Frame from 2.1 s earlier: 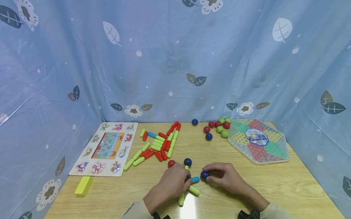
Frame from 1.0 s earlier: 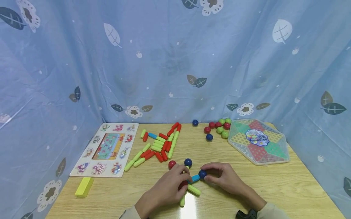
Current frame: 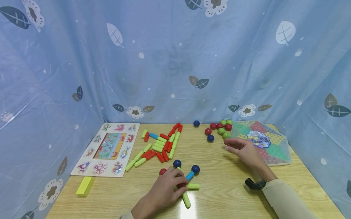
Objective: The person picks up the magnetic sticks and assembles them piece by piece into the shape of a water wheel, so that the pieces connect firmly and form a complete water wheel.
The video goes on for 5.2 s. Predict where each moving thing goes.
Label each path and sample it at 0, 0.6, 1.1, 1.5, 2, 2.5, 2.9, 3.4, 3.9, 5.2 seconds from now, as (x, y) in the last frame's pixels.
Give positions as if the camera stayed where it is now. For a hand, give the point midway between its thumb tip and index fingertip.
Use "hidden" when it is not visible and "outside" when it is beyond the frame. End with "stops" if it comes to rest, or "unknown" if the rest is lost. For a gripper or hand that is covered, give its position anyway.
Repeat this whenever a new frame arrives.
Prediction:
dark blue magnetic ball: (195, 170) (190, 165) (188, 164) (187, 163) (188, 163) (189, 163) (188, 163) (184, 162) (177, 164) (168, 167)
dark blue magnetic ball: (211, 139) (211, 139) (210, 139) (210, 150) (206, 172) (202, 175) (202, 175) (197, 170) (192, 167) (183, 162)
green magnetic ball: (227, 135) (227, 135) (227, 135) (227, 135) (227, 135) (227, 135) (227, 135) (227, 135) (227, 135) (220, 150)
left hand: (189, 189) (189, 186) (190, 183) (193, 182) (193, 182) (192, 182) (187, 186) (186, 187) (188, 189) (190, 185)
right hand: (227, 145) (215, 137) (211, 139) (211, 150) (206, 171) (204, 175) (204, 174) (223, 159) (236, 140) (222, 150)

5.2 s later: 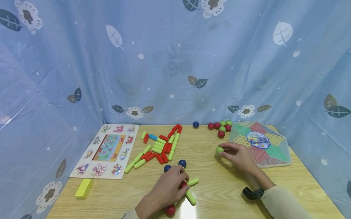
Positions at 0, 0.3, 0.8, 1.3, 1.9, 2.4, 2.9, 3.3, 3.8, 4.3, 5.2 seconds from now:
dark blue magnetic ball: (167, 168) (164, 173) (160, 177) stops
dark blue magnetic ball: (182, 164) (177, 163) (171, 164) (170, 164) (170, 165) (167, 166) (168, 166) stops
green magnetic ball: (219, 151) (216, 161) (206, 167) (197, 168) (194, 167) (192, 166) (192, 165) (193, 166) (194, 167) (193, 166) (192, 164)
red magnetic ball: (221, 134) (221, 134) (221, 134) (221, 134) (221, 134) (221, 134) (221, 134) (221, 134) (227, 135) (225, 144) (207, 182)
left hand: (190, 186) (189, 186) (188, 181) (188, 179) (188, 186) (187, 185) (192, 185) (193, 187) (192, 188) (190, 187) (191, 184)
right hand: (221, 151) (218, 161) (207, 166) (198, 167) (195, 168) (218, 153) (238, 138) (230, 133) (226, 134) (224, 143) (207, 182)

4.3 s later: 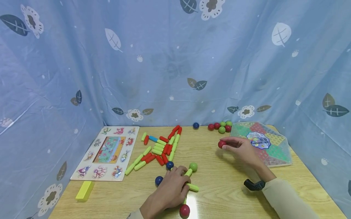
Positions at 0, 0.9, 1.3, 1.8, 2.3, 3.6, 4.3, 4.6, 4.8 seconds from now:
magnetic stick-and-ball wheel assembly: (183, 185) (182, 183) (183, 184) (183, 185) (184, 186) (188, 190) (181, 198) stops
dark blue magnetic ball: (159, 181) (159, 180) (160, 182) hidden hidden hidden (164, 178) (168, 176) (169, 175)
dark blue magnetic ball: (170, 165) (170, 165) (170, 166) (170, 167) (170, 168) (175, 171) (182, 174) (186, 176) (188, 176)
green magnetic ball: (193, 167) (193, 166) (193, 166) (193, 167) (194, 168) (199, 172) (204, 194) (203, 202) (203, 203)
red magnetic ball: (222, 144) (206, 183) (204, 185) (204, 187) (205, 187) (209, 195) (196, 218) hidden hidden
left hand: (191, 188) (191, 185) (192, 185) (177, 169) (187, 187) (193, 192) (186, 202) stops
right hand: (224, 144) (207, 183) (205, 187) (204, 186) (186, 160) (169, 164) (183, 157) (185, 159) (180, 160)

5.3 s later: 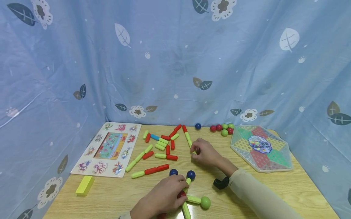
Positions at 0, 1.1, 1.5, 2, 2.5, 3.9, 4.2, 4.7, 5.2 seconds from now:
magnetic stick-and-ball wheel assembly: (182, 196) (188, 193) (188, 192) stops
dark blue magnetic ball: (173, 173) (187, 169) (185, 168) (184, 168) (184, 167) (176, 170) (175, 169) stops
dark blue magnetic ball: (191, 175) (202, 176) (202, 175) (204, 178) (204, 177) (197, 172) (196, 170) stops
green magnetic ball: (205, 203) (210, 207) (210, 204) (209, 204) (209, 205) (210, 195) (210, 191) (209, 188) (209, 187)
red magnetic ball: hidden (190, 218) (190, 217) (190, 217) (190, 217) (198, 215) (200, 214) (203, 213) (204, 212)
lime green magnetic stick: (194, 151) (207, 156) (196, 163) (195, 169) (195, 171) (189, 171) (188, 169) stops
lime green magnetic stick: (190, 144) (197, 148) (197, 148) (197, 148) (197, 148) (202, 150) (205, 162) (202, 174) (201, 176)
red magnetic stick: (185, 129) (182, 136) stops
left hand: (189, 197) (196, 194) (195, 191) (194, 191) (195, 192) (193, 196) (193, 194) stops
right hand: (193, 155) (205, 157) (194, 165) (193, 170) (194, 165) (201, 148) (204, 160) (202, 172) (202, 174)

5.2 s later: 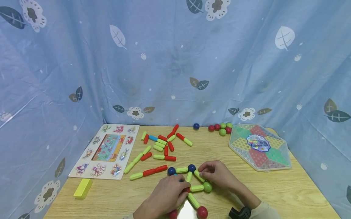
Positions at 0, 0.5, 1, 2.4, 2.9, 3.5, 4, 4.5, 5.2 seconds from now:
dark blue magnetic ball: (171, 172) (170, 172) (167, 177) (162, 184) (162, 184) hidden hidden hidden hidden
dark blue magnetic ball: (191, 168) (191, 168) (186, 169) (180, 172) (180, 172) (175, 171) (170, 171) stops
green magnetic ball: (207, 187) (208, 187) (205, 182) (201, 179) (201, 179) (195, 175) (191, 171) stops
red magnetic ball: (202, 212) (203, 212) (207, 209) (209, 205) (209, 205) (208, 197) (205, 189) stops
lime green magnetic stick: (182, 170) (181, 171) (178, 173) (175, 176) (175, 176) (170, 176) (167, 176) hidden hidden
lime green magnetic stick: (199, 176) (198, 176) (195, 175) (190, 175) (190, 176) (185, 173) (181, 171) stops
lime green magnetic stick: (188, 142) (188, 142) (188, 142) (192, 148) (192, 149) (204, 160) (208, 172) (200, 176) (197, 177)
red magnetic stick: (180, 136) (180, 136) (180, 136) (182, 146) (180, 150) stops
right hand: (201, 175) (199, 176) (195, 163) (190, 149) (192, 149) (205, 159) (209, 172) (202, 177) (200, 179)

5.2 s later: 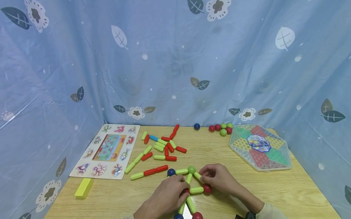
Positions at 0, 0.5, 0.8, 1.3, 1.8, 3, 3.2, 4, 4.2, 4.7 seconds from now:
magnetic stick-and-ball wheel assembly: (186, 192) (186, 192) (187, 195) (187, 198) (187, 199) (186, 196) (186, 196) (186, 193) stops
dark blue magnetic ball: (171, 173) (171, 173) (166, 179) (163, 185) hidden hidden hidden hidden hidden hidden
green magnetic ball: (191, 170) (192, 170) (186, 171) (181, 173) (177, 175) (171, 175) stops
red magnetic ball: (207, 189) (207, 190) (206, 186) (202, 182) (198, 179) (191, 173) (191, 173) stops
lime green magnetic stick: (182, 172) (181, 171) (181, 174) (176, 177) hidden hidden hidden hidden hidden hidden
lime green magnetic stick: (199, 177) (198, 178) (194, 178) (192, 177) (187, 177) (182, 174) (181, 174) stops
red magnetic stick: (181, 150) (181, 150) (181, 150) (181, 150) (180, 149) (197, 162) (200, 170) (200, 180) (199, 179) (197, 179)
left hand: (192, 195) (191, 196) (193, 199) (193, 203) (192, 204) (192, 201) (192, 200) (192, 196) stops
right hand: (201, 179) (201, 180) (198, 178) (191, 151) (181, 151) (196, 161) (199, 168) (200, 178) stops

